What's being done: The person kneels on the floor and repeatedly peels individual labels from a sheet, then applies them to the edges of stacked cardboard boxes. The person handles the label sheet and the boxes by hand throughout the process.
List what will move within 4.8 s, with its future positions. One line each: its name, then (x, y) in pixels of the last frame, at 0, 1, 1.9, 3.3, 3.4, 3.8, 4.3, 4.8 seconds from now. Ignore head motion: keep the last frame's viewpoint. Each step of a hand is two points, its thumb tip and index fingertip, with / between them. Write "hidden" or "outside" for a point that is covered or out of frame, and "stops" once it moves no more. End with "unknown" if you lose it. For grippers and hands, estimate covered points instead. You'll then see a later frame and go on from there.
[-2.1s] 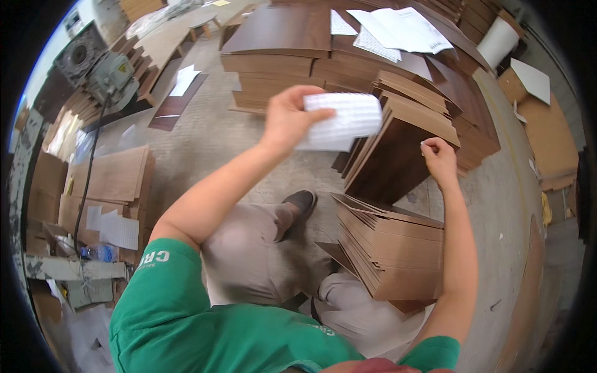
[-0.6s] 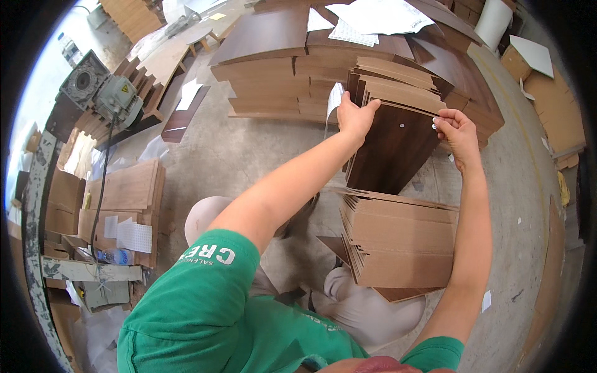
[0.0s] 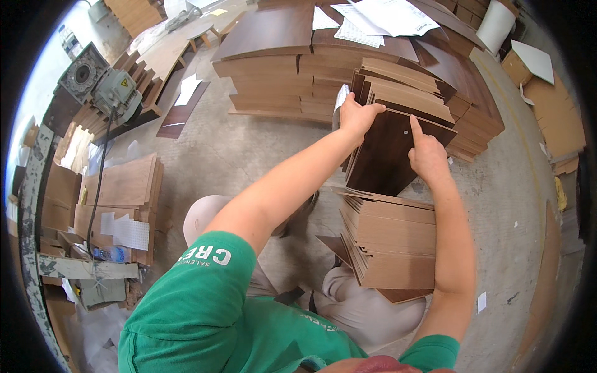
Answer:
white sheet of round labels: (340, 101) (326, 106) (332, 99) (347, 152) (345, 150) (347, 158) (300, 47) (317, 77)
thin dark brown panel: hidden hidden hidden (386, 121) (386, 121) (386, 121) (386, 121) (379, 138)
left hand: (378, 109)/(356, 96) (378, 104)/(361, 92) (384, 100)/(351, 87) (354, 148)/(361, 128) (352, 148)/(359, 127) (357, 148)/(364, 134) (346, 101)/(332, 74) (383, 103)/(353, 90)
right hand: (414, 149)/(414, 120) (418, 128)/(422, 120) (418, 123)/(423, 116) (364, 144)/(358, 130) (362, 143)/(355, 129) (363, 156)/(358, 138) (414, 130)/(416, 128) (426, 118)/(428, 120)

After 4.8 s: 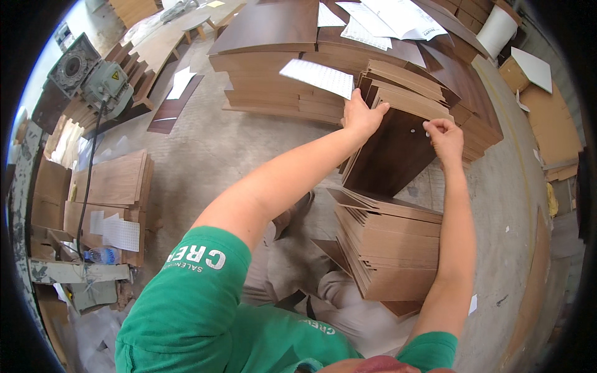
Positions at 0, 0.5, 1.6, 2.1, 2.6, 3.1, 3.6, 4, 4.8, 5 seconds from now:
white sheet of round labels: (318, 76) (334, 94) (340, 96) (363, 118) (357, 144) (354, 163) (340, 123) (310, 81) (333, 102) (332, 105)
left hand: (386, 107)/(354, 92) (384, 104)/(351, 90) (382, 104)/(353, 89) (357, 128)/(359, 109) (358, 147)/(361, 131) (356, 152)/(360, 139) (330, 119)/(337, 103) (382, 99)/(344, 89) (380, 105)/(351, 93) (381, 102)/(358, 93)
right hand: (427, 124)/(430, 126) (414, 128)/(417, 121) (422, 129)/(435, 121) (406, 142)/(411, 139) (388, 151)/(393, 131) (383, 158)/(378, 146) (403, 132)/(397, 129) (410, 130)/(416, 130) (412, 126)/(416, 117) (413, 125)/(420, 119)

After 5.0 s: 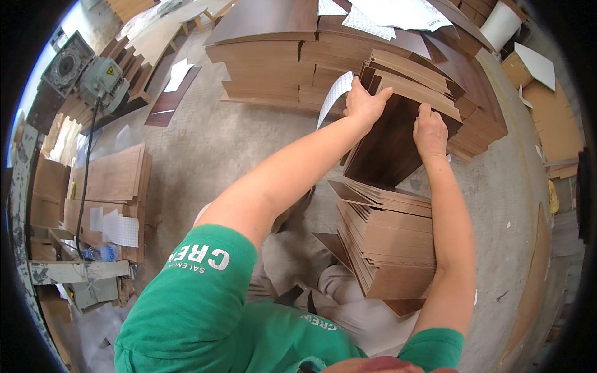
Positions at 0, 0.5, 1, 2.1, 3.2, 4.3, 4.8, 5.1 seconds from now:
white sheet of round labels: (334, 95) (341, 85) (332, 92) (363, 147) (332, 87) (392, 159) (381, 168) (381, 167)
thin dark brown panel: hidden hidden hidden (399, 128) (387, 143) hidden hidden hidden
left hand: (385, 93)/(361, 84) (385, 96)/(349, 77) (385, 96)/(358, 81) (355, 136)/(367, 121) (385, 96)/(359, 76) (386, 155)/(390, 141) (372, 140)/(376, 135) (370, 136)/(373, 135)
right hand: (418, 118)/(425, 111) (430, 116)/(435, 110) (442, 121)/(451, 113) (406, 143)/(410, 140) (417, 118)/(423, 109) (418, 162)/(422, 147) (432, 158)/(427, 153) (438, 156)/(433, 153)

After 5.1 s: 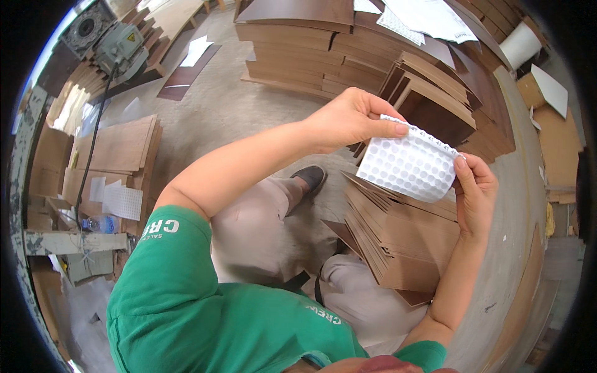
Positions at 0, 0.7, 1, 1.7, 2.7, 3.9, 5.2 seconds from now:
white sheet of round labels: (409, 162) (395, 160) (386, 165) (314, 32) (354, 80) (355, 77) (380, 152)
left hand: (404, 131)/(405, 132) (397, 145)/(408, 127) (391, 153)/(406, 138) (329, 67)/(349, 48) (413, 95)/(382, 76) (410, 92)/(379, 69) (391, 140)/(402, 123)
right hand: (459, 160)/(454, 156) (415, 143)/(415, 126) (401, 149)/(399, 132) (441, 125)/(442, 122) (446, 114)/(450, 109) (454, 120)/(461, 116) (407, 144)/(407, 134)

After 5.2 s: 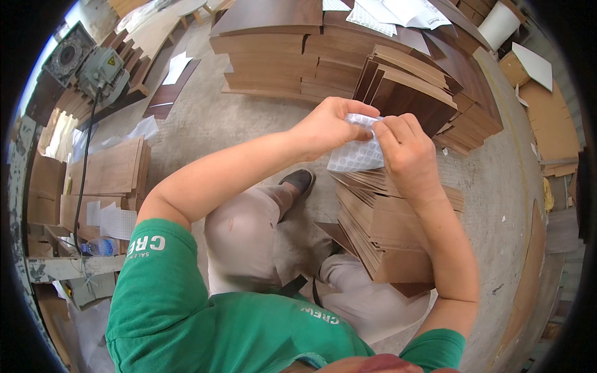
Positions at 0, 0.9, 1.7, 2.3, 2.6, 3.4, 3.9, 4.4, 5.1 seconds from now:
white sheet of round labels: (358, 147) (331, 76) (324, 71) (325, 71) (328, 78) (365, 142) (335, 83) (329, 76) (327, 74)
thin dark brown panel: (415, 110) (397, 130) (399, 139) (394, 153) hidden hidden hidden hidden hidden
thin dark brown panel: hidden hidden (412, 100) (399, 114) (399, 145) hidden hidden hidden hidden
thin dark brown panel: hidden hidden hidden hidden (408, 107) (408, 107) (408, 107) (390, 125) (392, 131)
left hand: (368, 134)/(378, 116) (384, 88)/(359, 69) (386, 92)/(361, 68) (386, 81)/(351, 63) (387, 102)/(360, 72) (355, 139)/(370, 121) (331, 95)/(335, 68) (389, 79)/(357, 70) (390, 92)/(369, 70)
right hand: (384, 136)/(382, 126) (444, 105)/(449, 105) (446, 105)/(453, 106) (440, 104)/(447, 97) (447, 114)/(448, 111) (392, 138)/(388, 127) (406, 119)/(404, 119) (419, 109)/(425, 107) (426, 109)/(428, 99)

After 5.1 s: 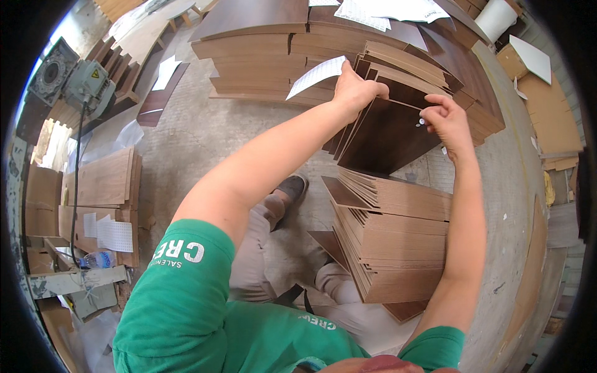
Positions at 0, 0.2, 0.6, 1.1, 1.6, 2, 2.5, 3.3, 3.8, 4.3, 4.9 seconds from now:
white sheet of round labels: (315, 76) (312, 78) (315, 68) (316, 75) (324, 74) (342, 61) (357, 130) (324, 112) (319, 104) (316, 100) (313, 85)
thin dark brown panel: (387, 136) (392, 157) hidden hidden hidden hidden hidden hidden hidden hidden hidden
thin dark brown panel: hidden (394, 115) (383, 125) (390, 159) hidden hidden hidden hidden hidden hidden hidden
thin dark brown panel: hidden hidden hidden hidden hidden (393, 124) (393, 124) (390, 125) (383, 128) (384, 127) (377, 125)
left hand: (385, 93)/(361, 69) (383, 90)/(346, 67) (382, 78)/(343, 58) (386, 84)/(346, 62) (385, 84)/(351, 61) (359, 83)/(344, 59) (341, 138)/(360, 120) (314, 110)/(310, 88) (311, 103)/(304, 82) (307, 98)/(301, 78) (317, 104)/(322, 83)
right hand: (425, 111)/(427, 100) (429, 103)/(432, 90) (425, 103)/(435, 96) (425, 102)/(430, 94) (432, 107)/(438, 90) (431, 131)/(437, 146) (405, 146)/(408, 140) (433, 99)/(438, 96) (431, 108)/(431, 96) (432, 110)/(434, 99) (431, 151)/(432, 134)

